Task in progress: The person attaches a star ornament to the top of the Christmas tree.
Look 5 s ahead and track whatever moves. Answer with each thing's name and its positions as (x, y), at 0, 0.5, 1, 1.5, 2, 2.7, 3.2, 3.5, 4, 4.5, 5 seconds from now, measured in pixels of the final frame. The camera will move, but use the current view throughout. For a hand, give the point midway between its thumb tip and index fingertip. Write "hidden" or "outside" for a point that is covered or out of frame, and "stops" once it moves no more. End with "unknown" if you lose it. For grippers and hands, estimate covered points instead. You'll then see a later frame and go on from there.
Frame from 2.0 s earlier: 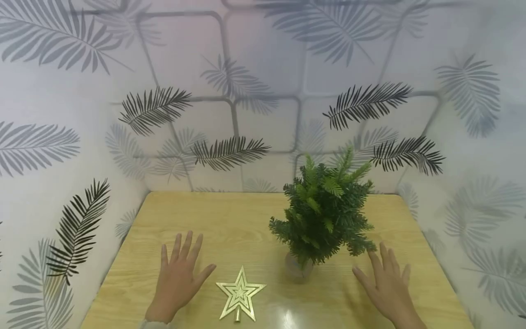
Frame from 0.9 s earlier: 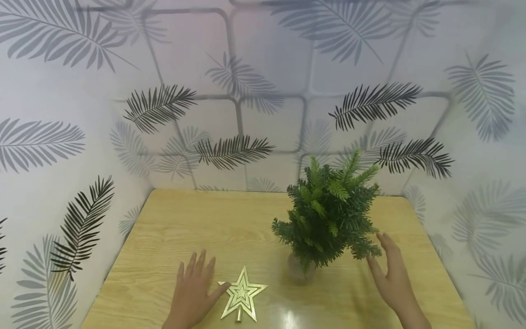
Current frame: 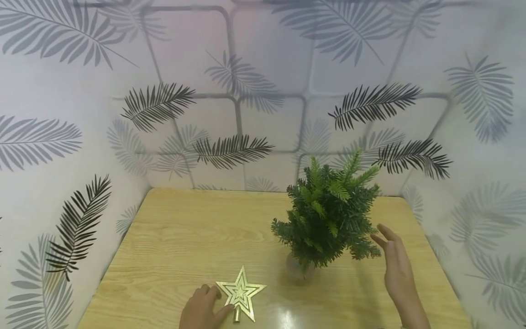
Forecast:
gold star tree topper: (240, 293) (240, 293) (241, 293) (239, 296) (241, 292) (235, 277) (230, 270) (229, 266) (230, 260) (236, 251) (233, 247)
left hand: (233, 292) (235, 295) (232, 298) (232, 303) (234, 303) (236, 292) (236, 284) (236, 280) (236, 275) (239, 267) (238, 262)
right hand: (375, 225) (373, 219) (369, 214) (371, 211) (369, 205) (363, 200) (356, 199) (356, 188) (355, 180) (351, 181) (344, 177)

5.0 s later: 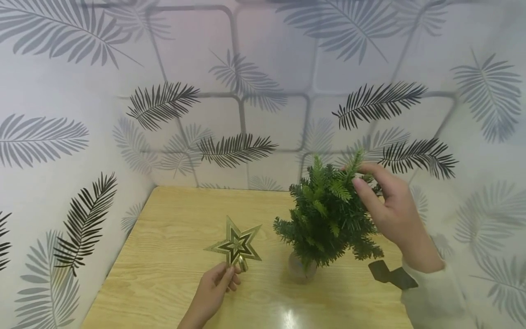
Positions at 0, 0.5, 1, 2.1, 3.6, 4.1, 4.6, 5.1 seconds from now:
gold star tree topper: (236, 245) (237, 236) (242, 227) (255, 199) (263, 165) (272, 155) (290, 133) (315, 111)
left hand: (241, 261) (242, 253) (247, 248) (259, 223) (265, 192) (273, 185) (289, 170) (308, 156)

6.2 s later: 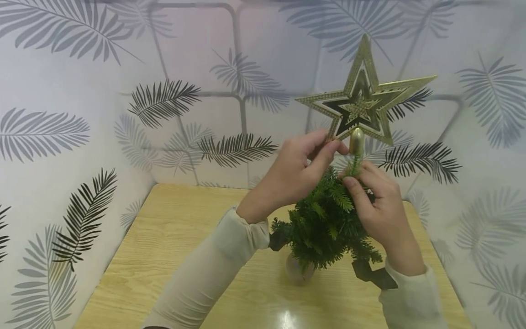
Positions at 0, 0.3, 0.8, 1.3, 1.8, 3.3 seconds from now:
gold star tree topper: (360, 106) (360, 105) (369, 117) (368, 123) (364, 127) (369, 128)
left hand: (337, 151) (336, 150) (339, 157) (339, 164) (336, 167) (342, 166)

